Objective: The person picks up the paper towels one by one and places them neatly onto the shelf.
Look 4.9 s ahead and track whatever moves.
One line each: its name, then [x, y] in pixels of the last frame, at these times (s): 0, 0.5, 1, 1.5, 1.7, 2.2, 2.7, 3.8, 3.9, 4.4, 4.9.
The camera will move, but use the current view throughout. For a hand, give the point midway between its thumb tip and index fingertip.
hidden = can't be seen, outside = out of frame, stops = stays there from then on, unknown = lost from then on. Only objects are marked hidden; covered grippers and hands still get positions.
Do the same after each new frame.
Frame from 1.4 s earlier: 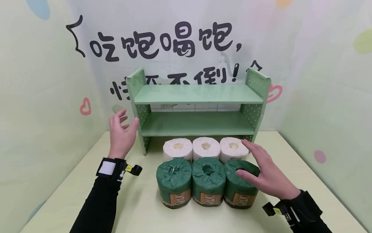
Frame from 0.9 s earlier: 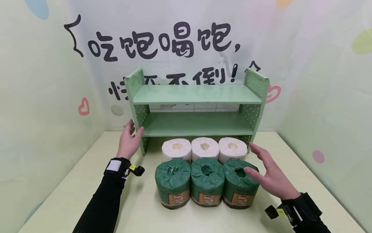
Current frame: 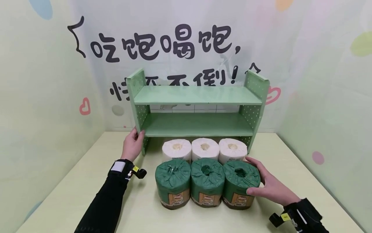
green-wrapped paper roll: [240, 184] [241, 185] [241, 185] [241, 184] [241, 185] [242, 184] [242, 184] [249, 181] [250, 181] [253, 175] [253, 159]
right hand: [241, 172] [239, 177] [239, 178] [240, 179] [240, 179] [239, 179] [240, 179] [248, 171] [249, 171] [253, 165] [254, 150]

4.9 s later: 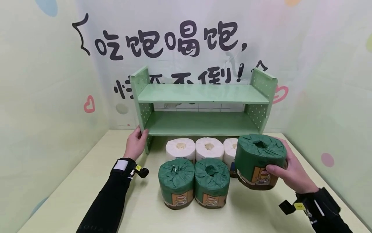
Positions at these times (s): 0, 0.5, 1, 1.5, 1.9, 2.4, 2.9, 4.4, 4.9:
green-wrapped paper roll: [260, 161] [252, 139] [246, 128] [241, 124] [238, 121] [238, 119] stops
right hand: [261, 151] [253, 129] [248, 120] [245, 118] [242, 116] [243, 112] [245, 110] [242, 118] [238, 130]

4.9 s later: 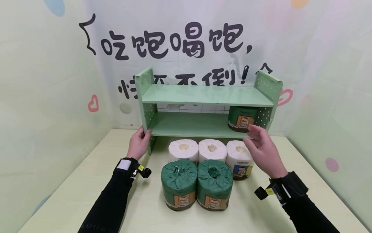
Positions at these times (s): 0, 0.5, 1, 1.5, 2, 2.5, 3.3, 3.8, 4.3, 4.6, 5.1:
right hand: [242, 132] [232, 147] [223, 166] [217, 175] [213, 177] [212, 180] stops

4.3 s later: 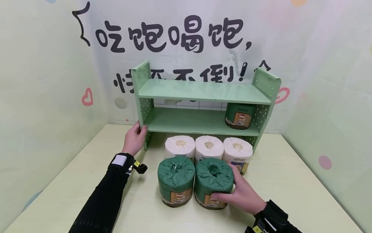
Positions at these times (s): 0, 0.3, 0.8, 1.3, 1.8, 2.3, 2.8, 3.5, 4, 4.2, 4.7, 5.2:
green-wrapped paper roll: [214, 183] [214, 183] [214, 183] [218, 180] [220, 177] [224, 164] [222, 138] [218, 125] [215, 123] [213, 121] [211, 118] [210, 116]
right hand: [211, 177] [212, 178] [211, 178] [215, 174] [219, 170] [222, 157] [222, 131] [217, 117] [217, 116] [216, 115] [214, 112] [211, 110]

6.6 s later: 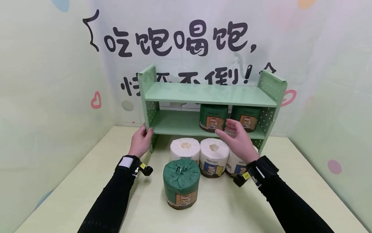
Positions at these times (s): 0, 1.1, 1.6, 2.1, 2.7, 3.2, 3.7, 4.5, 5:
right hand: [218, 125] [196, 161] [187, 175] [185, 178] stops

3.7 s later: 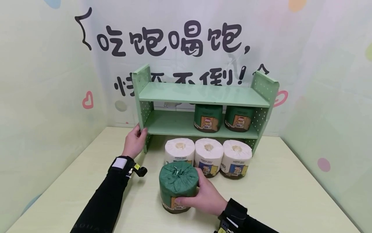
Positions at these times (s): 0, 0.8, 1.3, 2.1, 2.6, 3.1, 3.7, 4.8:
green-wrapped paper roll: [178, 187] [179, 188] [179, 187] [179, 179] [177, 163] [175, 143] [177, 128] [172, 120]
right hand: [177, 182] [178, 181] [177, 181] [177, 173] [176, 158] [173, 137] [176, 123] [174, 116]

